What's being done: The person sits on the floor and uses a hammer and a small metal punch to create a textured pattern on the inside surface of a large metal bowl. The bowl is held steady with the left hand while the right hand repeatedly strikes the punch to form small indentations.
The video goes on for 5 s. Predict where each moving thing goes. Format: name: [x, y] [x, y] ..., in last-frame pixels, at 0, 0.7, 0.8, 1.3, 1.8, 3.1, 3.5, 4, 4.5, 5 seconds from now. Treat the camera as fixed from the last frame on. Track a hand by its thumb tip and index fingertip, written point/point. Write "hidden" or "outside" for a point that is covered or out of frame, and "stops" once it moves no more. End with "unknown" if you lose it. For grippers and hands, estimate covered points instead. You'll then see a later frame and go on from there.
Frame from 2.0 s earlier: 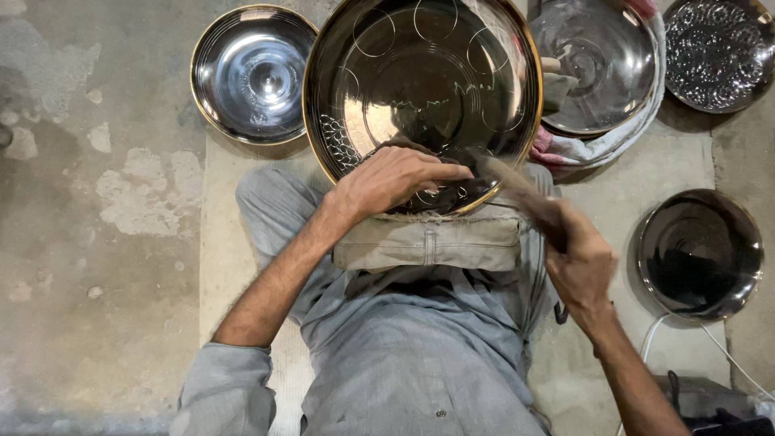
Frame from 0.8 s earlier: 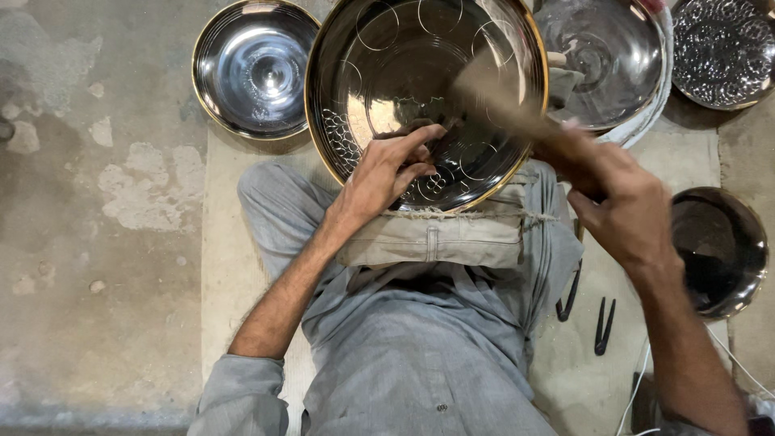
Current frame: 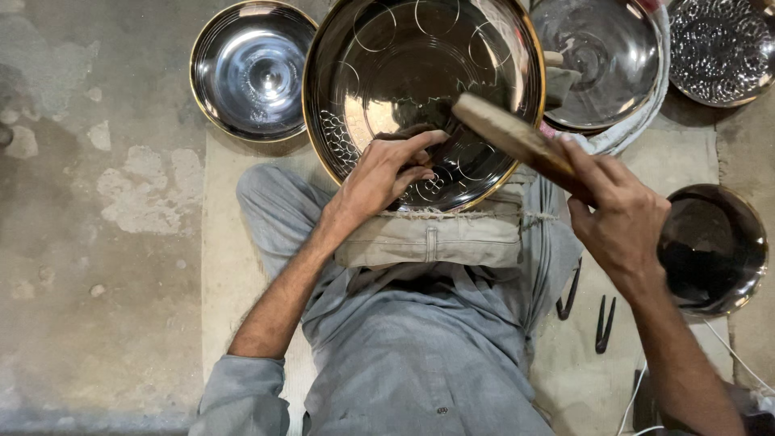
flat wooden mallet stick: [539, 151] [549, 145] [542, 107] [524, 101] [516, 98] [537, 156] [531, 200] [535, 171] [531, 123] [542, 100]
small dark metal punch: [440, 145] [422, 151] [423, 143] [411, 145] [398, 155] [441, 158] [451, 178] [440, 158] [430, 147] [401, 151]
left hand: [433, 174]/[447, 133] [423, 175]/[424, 132] [421, 171]/[418, 128] [412, 172]/[409, 131] [415, 174]/[403, 135] [431, 182]/[446, 141] [440, 195]/[472, 166] [429, 183]/[441, 145] [425, 178]/[426, 135] [415, 173]/[396, 135]
right hand: [576, 196]/[567, 142] [565, 175]/[552, 126] [555, 156]/[567, 91] [544, 140]/[533, 78] [546, 145]/[535, 75] [570, 191]/[557, 139] [553, 240]/[556, 194] [564, 202]/[564, 156] [562, 161]/[548, 108] [547, 112]/[508, 80]

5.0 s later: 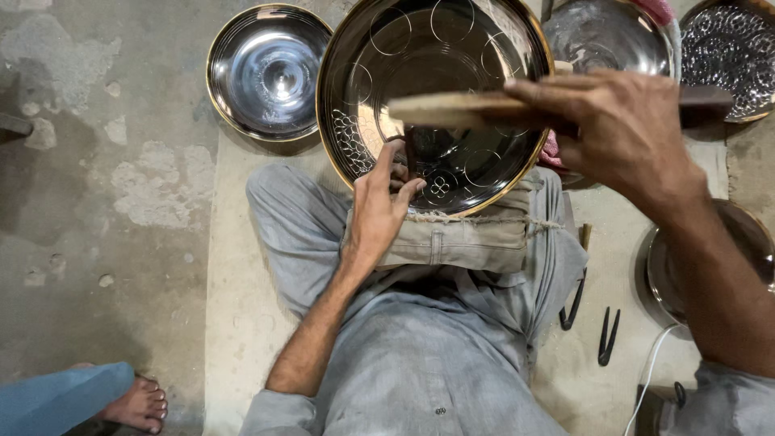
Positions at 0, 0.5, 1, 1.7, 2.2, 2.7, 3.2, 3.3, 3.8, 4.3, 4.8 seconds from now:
flat wooden mallet stick: [551, 109] [566, 113] [543, 87] [553, 122] [577, 183] [538, 234] [570, 197] [567, 182] [550, 137] [561, 120] [556, 111]
small dark metal punch: [409, 155] [415, 154] [422, 152] [441, 155] [447, 173] [464, 196] [432, 157] [432, 156] [432, 157] [427, 157] [414, 161]
left hand: [422, 178]/[405, 140] [427, 180]/[411, 139] [431, 180]/[419, 139] [438, 188]/[440, 144] [442, 196]/[460, 154] [440, 208]/[474, 186] [434, 189]/[429, 138] [435, 191]/[429, 144] [434, 188]/[428, 142] [431, 184]/[423, 144] [428, 189]/[408, 151]
right hand: [556, 122]/[518, 89] [562, 138]/[528, 88] [576, 134]/[562, 70] [564, 176]/[575, 110] [564, 223]/[590, 171] [550, 275]/[559, 233] [571, 238]/[593, 190] [578, 225]/[589, 173] [574, 174]/[559, 130] [561, 140]/[530, 102] [552, 126]/[506, 96]

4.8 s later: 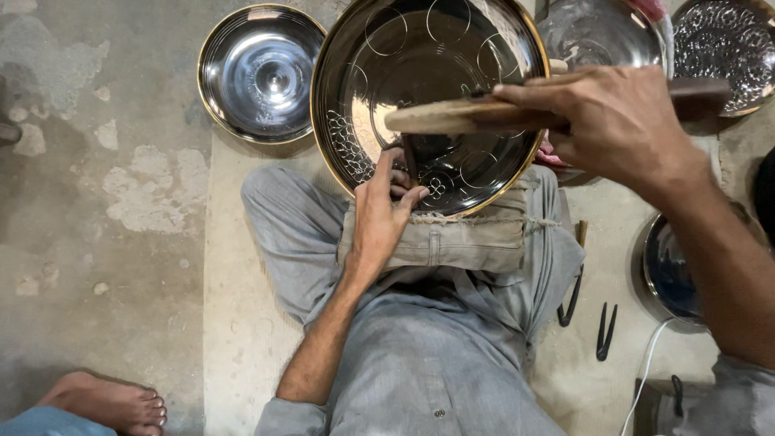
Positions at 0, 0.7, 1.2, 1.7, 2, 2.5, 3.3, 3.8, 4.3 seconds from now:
flat wooden mallet stick: [551, 109] [546, 101] [552, 102] [541, 116] [554, 136] [593, 216] [552, 96] [559, 121] [535, 93]
small dark metal punch: [411, 161] [410, 156] [415, 157] [432, 158] [448, 164] [457, 191] [415, 159] stops
left hand: [425, 188]/[404, 151] [429, 184]/[401, 143] [428, 184]/[408, 144] [436, 191]/[429, 146] [441, 195]/[449, 149] [443, 210]/[477, 175] [424, 183]/[411, 144] [433, 186]/[406, 146] [433, 191]/[407, 148]
right hand: [548, 124]/[501, 94] [546, 112]/[516, 77] [543, 123]/[510, 82] [559, 134]/[535, 93] [568, 192]/[576, 126] [571, 237]/[603, 204] [573, 148]/[571, 79] [538, 171]/[522, 95] [549, 119]/[516, 68]

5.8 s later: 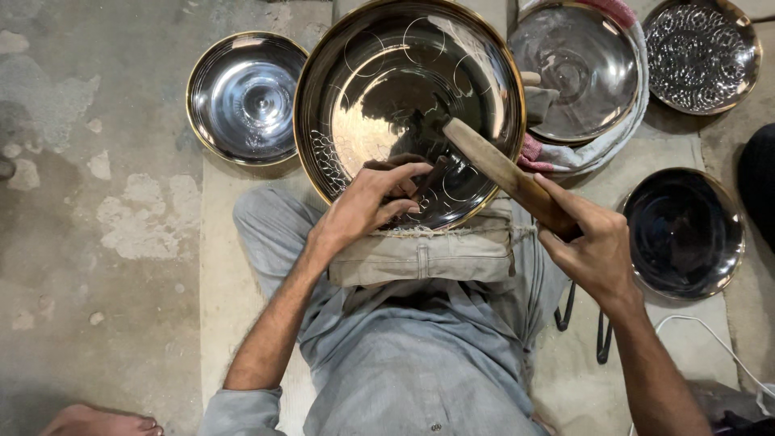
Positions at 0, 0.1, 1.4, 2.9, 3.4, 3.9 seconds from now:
flat wooden mallet stick: [523, 188] [527, 185] [525, 137] [540, 182] [526, 152] [526, 173]
small dark metal punch: [430, 179] [431, 179] [393, 172] [388, 146] [415, 143] [427, 161]
left hand: [417, 208]/[431, 163] [417, 208]/[432, 164] [408, 198]/[393, 163] [402, 167]/[379, 126] [415, 166]/[420, 126] [419, 179]/[440, 137]
right hand: [541, 227]/[541, 173] [545, 223]/[547, 167] [523, 164]/[489, 127] [561, 219]/[557, 164] [549, 195]/[548, 137] [556, 206]/[545, 161]

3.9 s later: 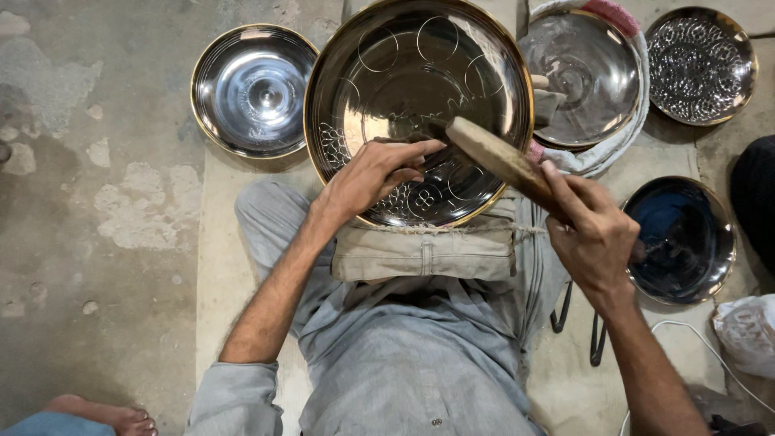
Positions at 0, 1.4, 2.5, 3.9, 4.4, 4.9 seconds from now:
flat wooden mallet stick: [527, 176] [527, 149] [655, 218] [507, 96] [520, 102] [532, 93]
small dark metal punch: [430, 161] [427, 148] [411, 137] [404, 148] [417, 141] [429, 142]
left hand: [421, 178]/[444, 137] [421, 175]/[428, 130] [416, 165]/[409, 122] [424, 167]/[399, 126] [428, 168]/[412, 127] [434, 169]/[429, 125]
right hand: [555, 210]/[547, 164] [550, 189]/[553, 135] [566, 241]/[624, 202] [520, 111]/[501, 66] [543, 128]/[529, 79] [555, 168]/[569, 81]

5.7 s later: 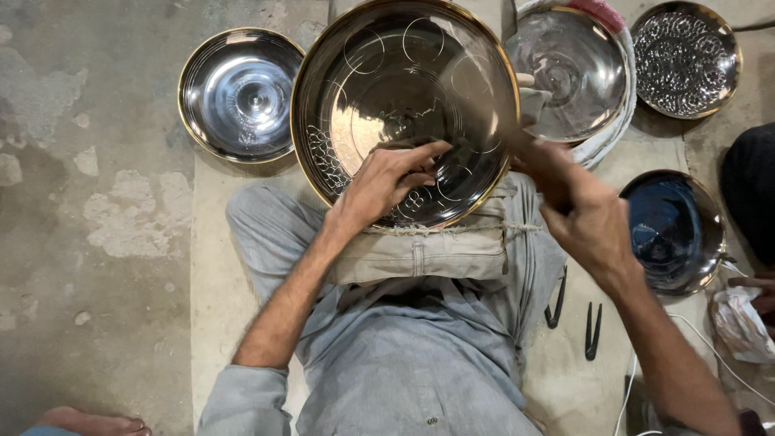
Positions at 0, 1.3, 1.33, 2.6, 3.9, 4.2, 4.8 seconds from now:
flat wooden mallet stick: [527, 151] [529, 115] [529, 111] [463, 109] [557, 170] [507, 195] [533, 159]
small dark metal punch: [436, 161] [425, 143] [424, 143] [394, 155] [450, 169] [451, 188] [445, 158]
left hand: [434, 181]/[449, 143] [418, 171]/[424, 128] [419, 172]/[424, 128] [415, 172]/[389, 133] [428, 192]/[455, 156] [430, 194]/[462, 175] [428, 182]/[452, 143]
right hand: [543, 204]/[545, 145] [531, 188]/[557, 124] [530, 183]/[557, 120] [512, 137]/[482, 93] [537, 212]/[552, 191] [531, 235]/[538, 210] [540, 217]/[559, 165]

